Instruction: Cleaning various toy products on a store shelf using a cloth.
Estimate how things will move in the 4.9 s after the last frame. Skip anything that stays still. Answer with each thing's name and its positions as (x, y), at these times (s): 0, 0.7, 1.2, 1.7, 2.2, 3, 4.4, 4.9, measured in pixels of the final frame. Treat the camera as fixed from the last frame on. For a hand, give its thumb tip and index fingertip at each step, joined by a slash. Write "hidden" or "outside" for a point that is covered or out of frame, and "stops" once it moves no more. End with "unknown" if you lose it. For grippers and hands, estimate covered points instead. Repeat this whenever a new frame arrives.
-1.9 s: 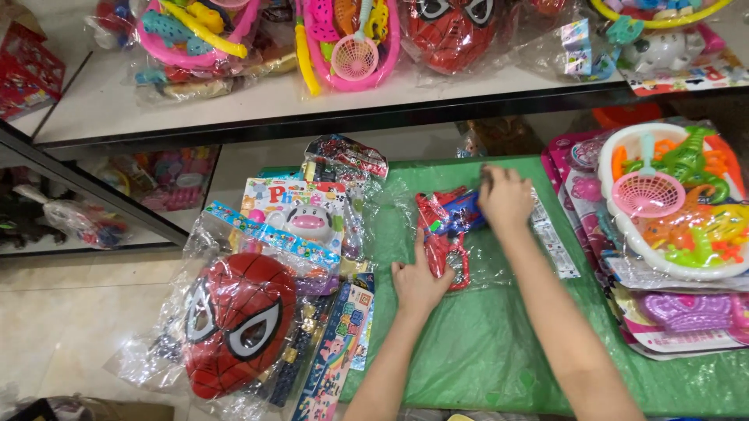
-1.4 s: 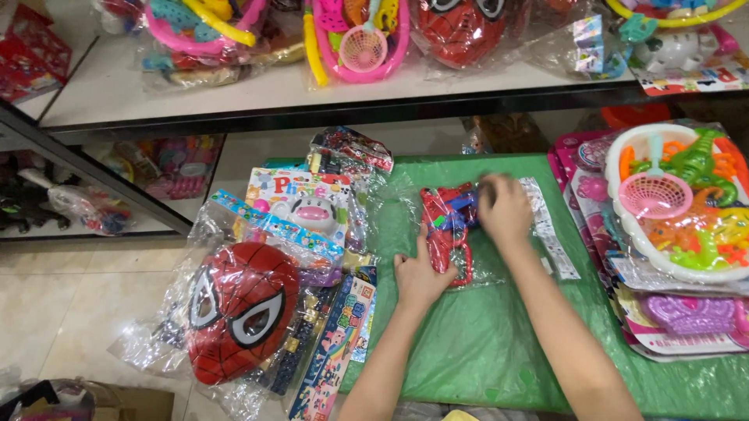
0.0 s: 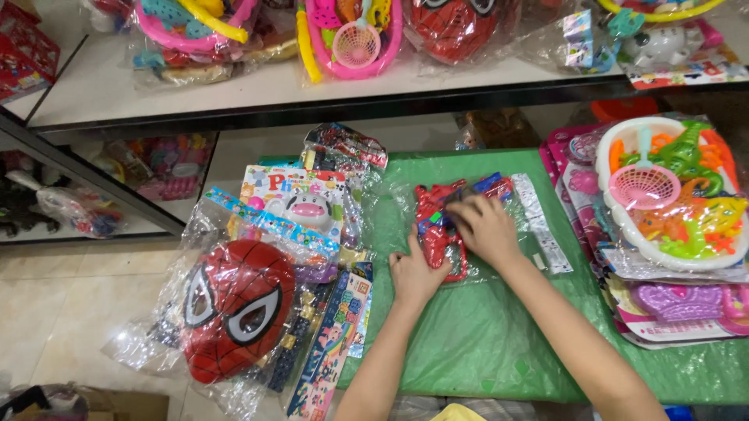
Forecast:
dark brown cloth: (460, 202) (487, 198) (432, 205) (420, 202) (446, 221) (424, 225) (457, 255) (443, 273)
left hand: (446, 259)/(411, 223) (445, 258)/(408, 223) (431, 255)/(416, 227) (454, 277)/(409, 224) (454, 285)/(406, 227) (456, 283)/(406, 228) (428, 251)/(426, 229) (424, 250)/(425, 229)
right hand: (462, 216)/(457, 203) (479, 203)/(485, 190) (427, 210)/(430, 200) (418, 208)/(418, 197) (443, 228)/(443, 215) (427, 239)/(425, 222) (458, 270)/(457, 256) (449, 298)/(434, 288)

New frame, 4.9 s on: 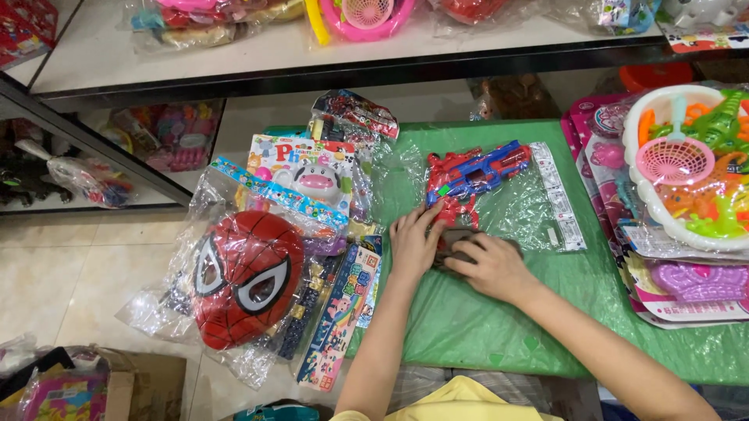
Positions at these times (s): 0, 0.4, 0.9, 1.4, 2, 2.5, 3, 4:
bagged red and blue toy gun: (468, 182) (468, 181) (476, 180) (495, 168) (486, 192) stops
dark brown cloth: (459, 246) (485, 234) (488, 233) (558, 230) (541, 202) (445, 217) (428, 210) (432, 224)
left hand: (439, 222)/(440, 201) (455, 230)/(397, 199) (465, 236)/(427, 194) (464, 218)/(441, 177) (460, 246)/(472, 233) (446, 248)/(420, 210) (444, 253)/(407, 208) (435, 252)/(419, 213)
right hand: (464, 271)/(449, 261) (485, 253)/(481, 236) (486, 245)/(484, 230) (562, 226)/(582, 211) (534, 209)/(543, 192) (442, 231)/(437, 218) (432, 211)/(430, 200) (433, 232)/(430, 217)

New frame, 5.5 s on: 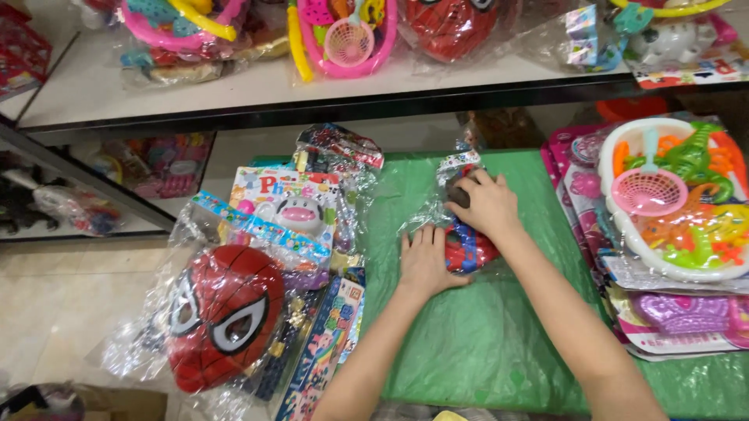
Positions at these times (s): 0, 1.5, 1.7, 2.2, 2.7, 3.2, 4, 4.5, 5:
dark brown cloth: (461, 191) (512, 243) (484, 227) (476, 208) (447, 207) (462, 244) (424, 262) (530, 234) (544, 237)
left hand: (469, 283)/(437, 228) (465, 279)/(439, 230) (465, 279)/(440, 232) (470, 283)/(440, 234) (470, 284)/(442, 234) (467, 282)/(439, 231) (427, 282)/(409, 243) (458, 290)/(428, 225) (457, 276)/(438, 228)
right hand: (451, 206)/(460, 186) (506, 246)/(522, 239) (475, 233)/(481, 220) (467, 216)/(474, 203) (448, 213)/(451, 202) (462, 257)/(464, 244) (422, 278)/(421, 262) (521, 248)/(531, 224) (545, 237)/(570, 214)

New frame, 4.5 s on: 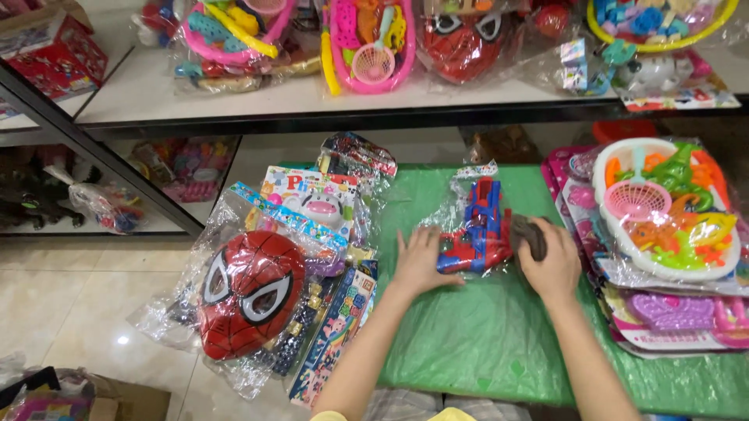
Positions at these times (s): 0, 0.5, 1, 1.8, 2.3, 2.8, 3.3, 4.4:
bagged red and blue toy gun: (482, 228) (480, 221) (476, 158) outside outside outside outside hidden
left hand: (461, 284)/(435, 222) (460, 270)/(444, 226) (471, 219)/(450, 173) (444, 33)/(430, 11) outside outside (437, 43)/(430, 18) (240, 306)/(178, 317)
right hand: (519, 243)/(528, 221) (541, 237)/(564, 216) (491, 225)/(491, 204) (484, 34)/(498, 8) outside outside (469, 29)/outside (317, 271)/(319, 277)

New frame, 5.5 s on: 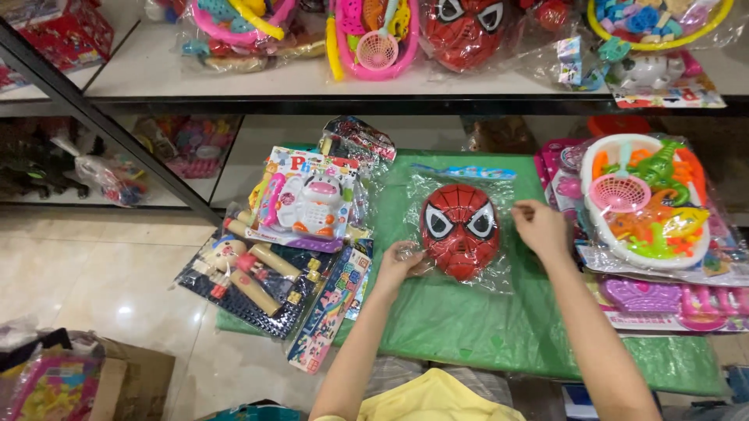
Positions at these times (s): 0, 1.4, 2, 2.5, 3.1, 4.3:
dark brown cloth: hidden (462, 211) (477, 202) (480, 207) (446, 191) (488, 220)
left hand: (421, 254)/(415, 244) (477, 243)/(437, 199) stops
right hand: (512, 212)/(516, 207) (444, 194)/(447, 190) (461, 181)/(462, 178) (477, 196)/(486, 194) (435, 190)/(435, 187) (487, 216)/(488, 210)

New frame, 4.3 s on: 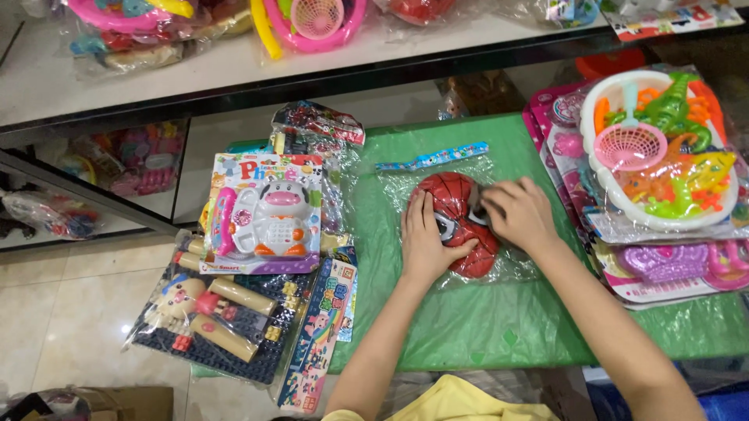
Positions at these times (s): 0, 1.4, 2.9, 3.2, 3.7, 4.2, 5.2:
dark brown cloth: (485, 206) (499, 224) (499, 251) (463, 204) (496, 260) (465, 240) hidden
bagged red Spider-Man mask: (454, 223) (457, 221) (453, 206) stops
left hand: (474, 244)/(425, 194) (477, 254)/(422, 191) (470, 255)/(418, 181) (466, 258)/(419, 185) (454, 263)/(413, 188) (452, 264)/(409, 193) (452, 268)/(395, 201)
right hand: (483, 207)/(484, 200) (507, 250)/(501, 236) (514, 272)/(494, 256) (471, 206)/(457, 194) (501, 279)/(483, 264) (476, 273)/(450, 250) (411, 183)/(419, 183)

